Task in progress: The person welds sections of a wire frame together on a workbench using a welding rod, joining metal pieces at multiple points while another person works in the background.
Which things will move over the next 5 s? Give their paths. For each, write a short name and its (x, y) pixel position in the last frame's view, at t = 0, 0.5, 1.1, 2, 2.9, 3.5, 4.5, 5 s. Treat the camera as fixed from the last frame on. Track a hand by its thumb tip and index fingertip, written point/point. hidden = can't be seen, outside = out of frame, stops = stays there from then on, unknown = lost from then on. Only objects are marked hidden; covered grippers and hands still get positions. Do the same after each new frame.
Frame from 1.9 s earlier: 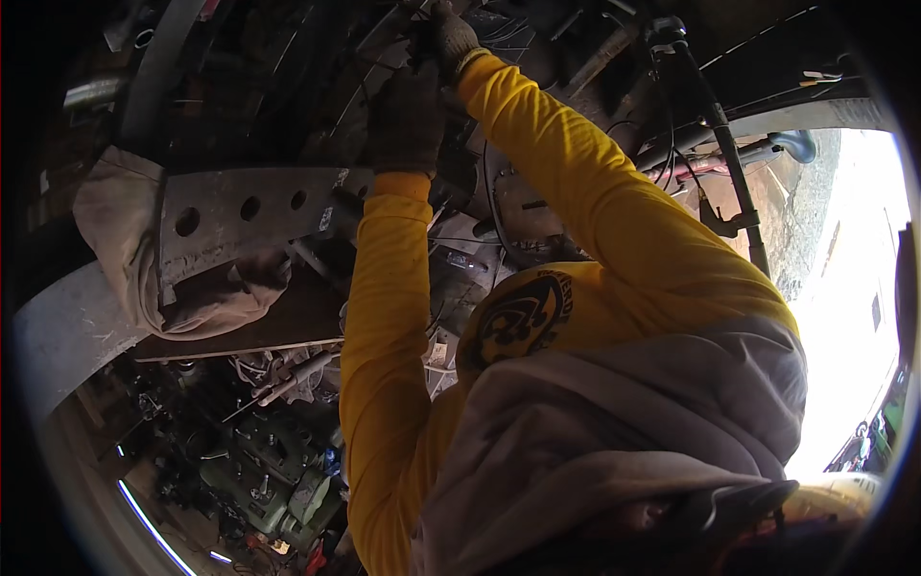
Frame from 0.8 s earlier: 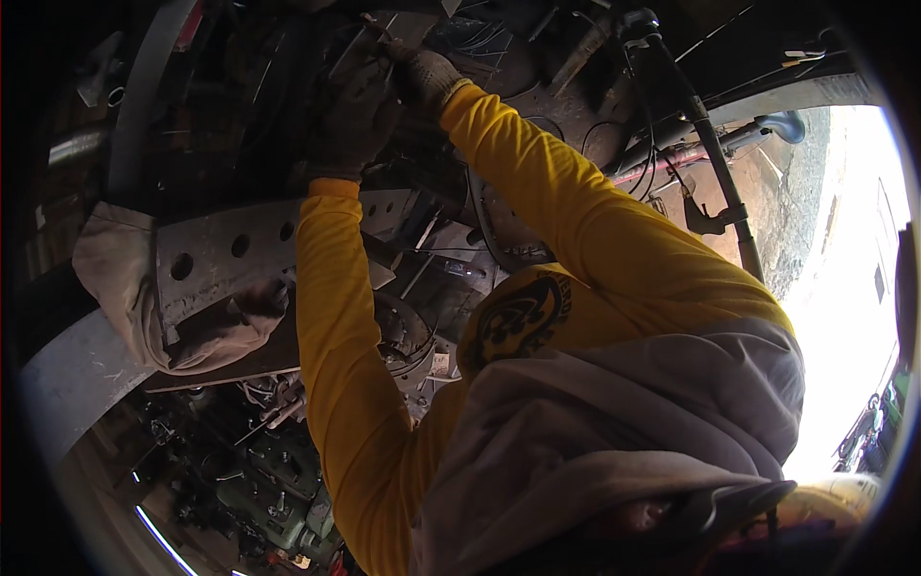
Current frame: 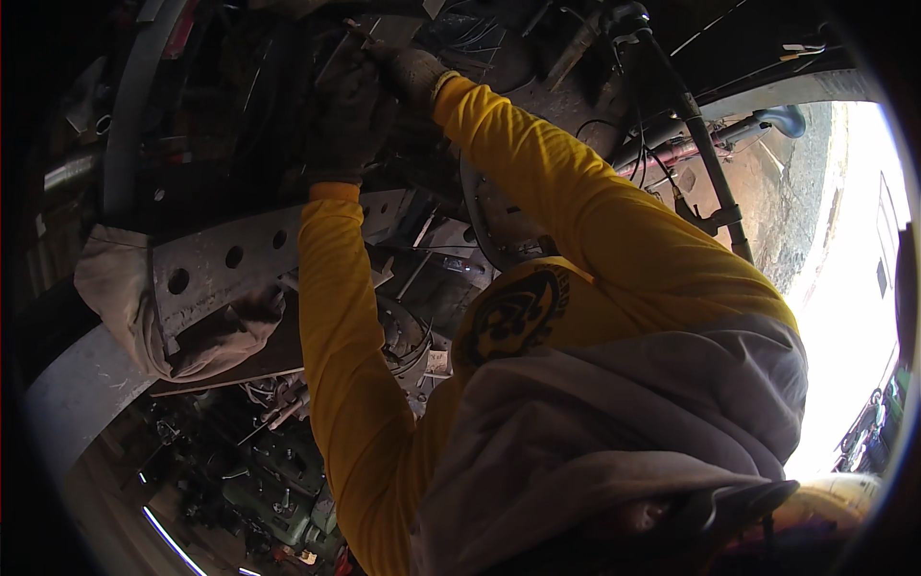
curved metal rod: hidden (372, 39) (365, 48) (355, 64) (376, 36) (385, 38) (331, 201) (326, 168)
left hand: (391, 98)/(381, 78) (364, 121)/(360, 112) (402, 114)/(392, 114) (416, 133)/(380, 113) (369, 132)/(368, 117) (383, 122)/(373, 103) (314, 311)/(317, 281) (400, 383)/(384, 383)
right hand: (377, 62)/(364, 57) (381, 81)/(374, 73) (397, 74)/(387, 64) (397, 102)/(395, 91) (380, 94)/(376, 80) (399, 92)/(385, 69) (376, 105)/(382, 122) (352, 140)/(348, 162)

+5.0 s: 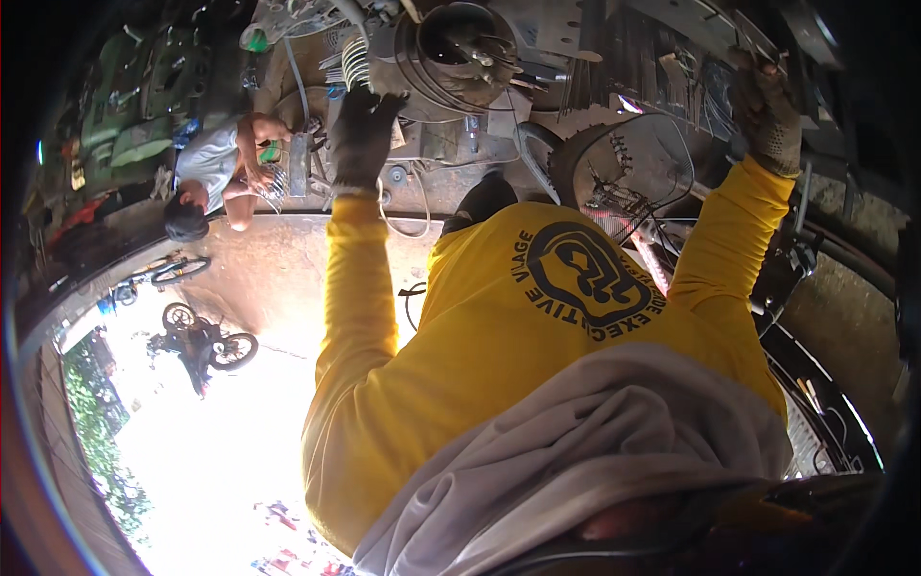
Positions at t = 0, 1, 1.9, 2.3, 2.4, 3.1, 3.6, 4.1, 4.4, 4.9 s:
bundle of curved metal rods: (407, 298) hidden (420, 345) (441, 381) (422, 388) (296, 405) (292, 404) (249, 370) (234, 336) (196, 297)
curved metal rod: (731, 29) hidden (344, 175) (308, 277) (310, 302) hidden hidden hidden hidden hidden
left hand: (392, 104)/(376, 87) (375, 70)/(382, 64) (429, 342)/(435, 341) (445, 370)/(448, 373) (428, 379)/(431, 381) (301, 390)/(299, 391) (286, 401)/(292, 400) (247, 362)/(249, 358) (235, 336)/(239, 335) (198, 296)/(202, 297)
right hand: (766, 65)/(735, 48) (691, 40)/(655, 30) (398, 175)/(390, 179) (327, 276)/(331, 273) (323, 302)/(327, 297) (304, 396)/(298, 395) (281, 320)/(284, 307) (293, 263)/(297, 256) (253, 264)/(262, 257) (209, 257)/(211, 252)

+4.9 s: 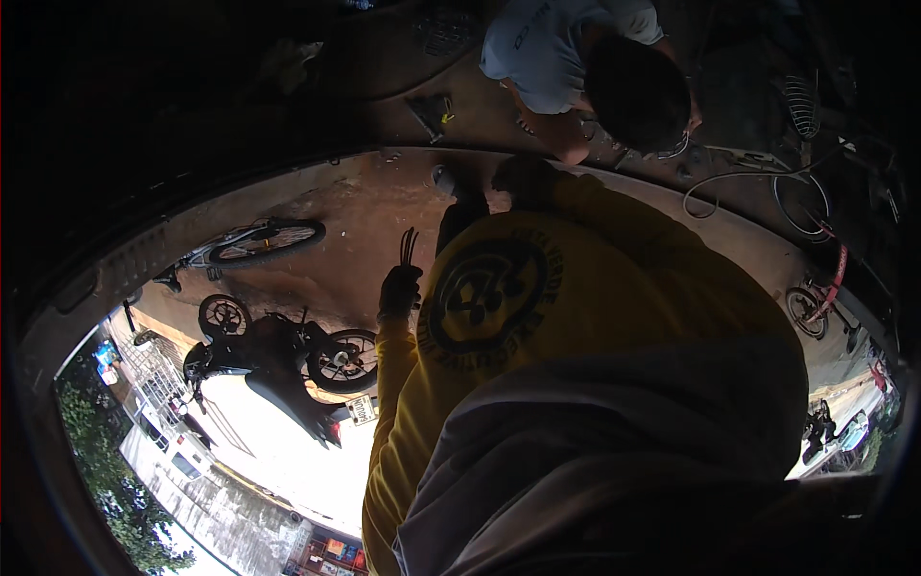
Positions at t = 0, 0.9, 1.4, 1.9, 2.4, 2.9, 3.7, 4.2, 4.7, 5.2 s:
bundle of curved metal rods: (404, 271) (366, 98) outside outside outside outside hidden hidden hidden hidden
curved metal rod: hidden hidden hidden (509, 111) (547, 57) hidden hidden hidden hidden hidden
left hand: (415, 270)/(419, 271) (344, 119)/(349, 114) (328, 4)/(336, 6) outside outside unknown
right hand: (503, 191)/(496, 183) (461, 59)/(466, 54) (488, 46)/(492, 45) (511, 72)/(513, 67) (557, 21)/(552, 26) outside outside outside unknown

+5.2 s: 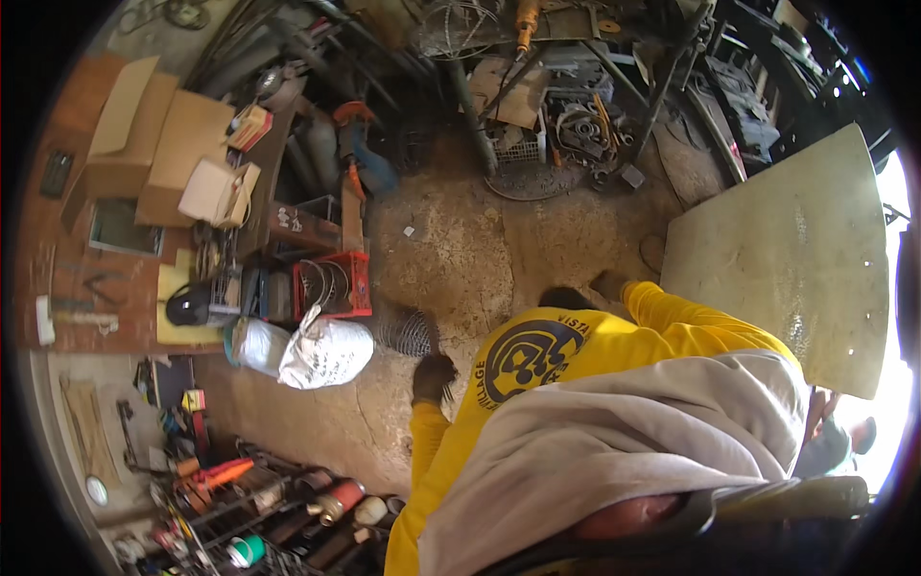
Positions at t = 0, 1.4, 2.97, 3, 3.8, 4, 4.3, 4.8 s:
bundle of curved metal rods: (445, 387) outside outside outside hidden hidden hidden hidden
curved metal rod: hidden (583, 70) (573, 31) (558, 26) (437, 36) (463, 25) (468, 30) (474, 35)
left hand: (451, 362)/(452, 362) outside outside outside (400, 58)/(405, 66) (422, 49)/(423, 52) (429, 50)/(430, 49) (436, 62)/(439, 58)
right hand: (593, 285)/(593, 282) (568, 78)/(571, 82) (554, 45)/(560, 47) (545, 35)/(549, 35) (478, 40)/(483, 42) (500, 36)/(507, 37) (508, 38)/(516, 38) (521, 44)/(526, 44)

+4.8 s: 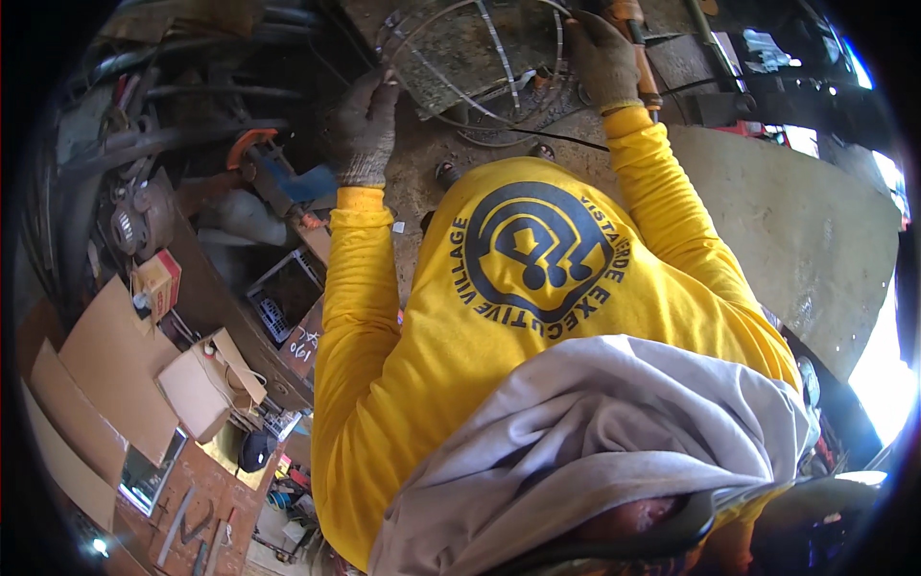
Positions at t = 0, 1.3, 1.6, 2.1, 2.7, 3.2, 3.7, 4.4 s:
curved metal rod: (453, 6) (436, 18) (445, 15) (456, 16) (455, 16) (428, 22) (415, 29) (429, 17)
orange angle grinder: (625, 12) (625, 12) (625, 12) (615, 9) outside (628, 11) (648, 32) (648, 32)
left hand: (394, 87)/(389, 72) (374, 97)/(363, 80) (390, 93)/(377, 78) (379, 86)/(363, 80) (374, 93)/(359, 88) (377, 92)/(359, 87) (375, 89)/(363, 83) (367, 89)/(358, 84)
right hand: (571, 24)/(568, 15) (559, 37)/(559, 24) (564, 26)/(571, 19) (609, 70)/(637, 57) (609, 28)/(615, 27) (596, 17)/outside (560, 24)/(559, 10) (557, 28)/(557, 1)

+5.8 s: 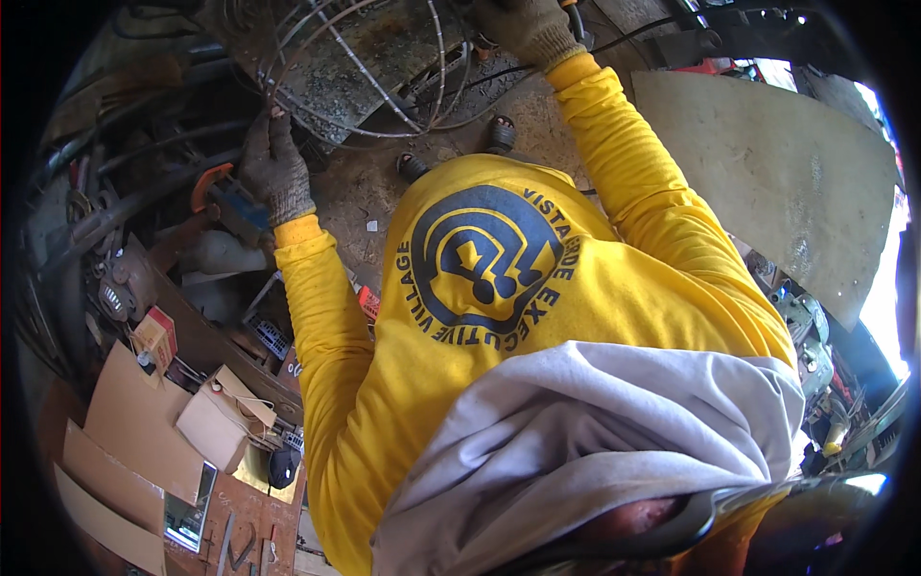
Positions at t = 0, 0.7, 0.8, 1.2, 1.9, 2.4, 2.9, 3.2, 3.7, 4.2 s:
curved metal rod: (338, 17) (322, 27) (323, 29) (342, 20) (371, 8) (373, 9) (373, 12) (375, 12) (384, 24) (373, 22)
left hand: (280, 113)/(272, 107) (280, 112)/(273, 108) (282, 110)/(275, 106) (288, 108)/(277, 103) (304, 64)/(288, 53) (300, 66)/(289, 53) (303, 68)/(290, 54) stops

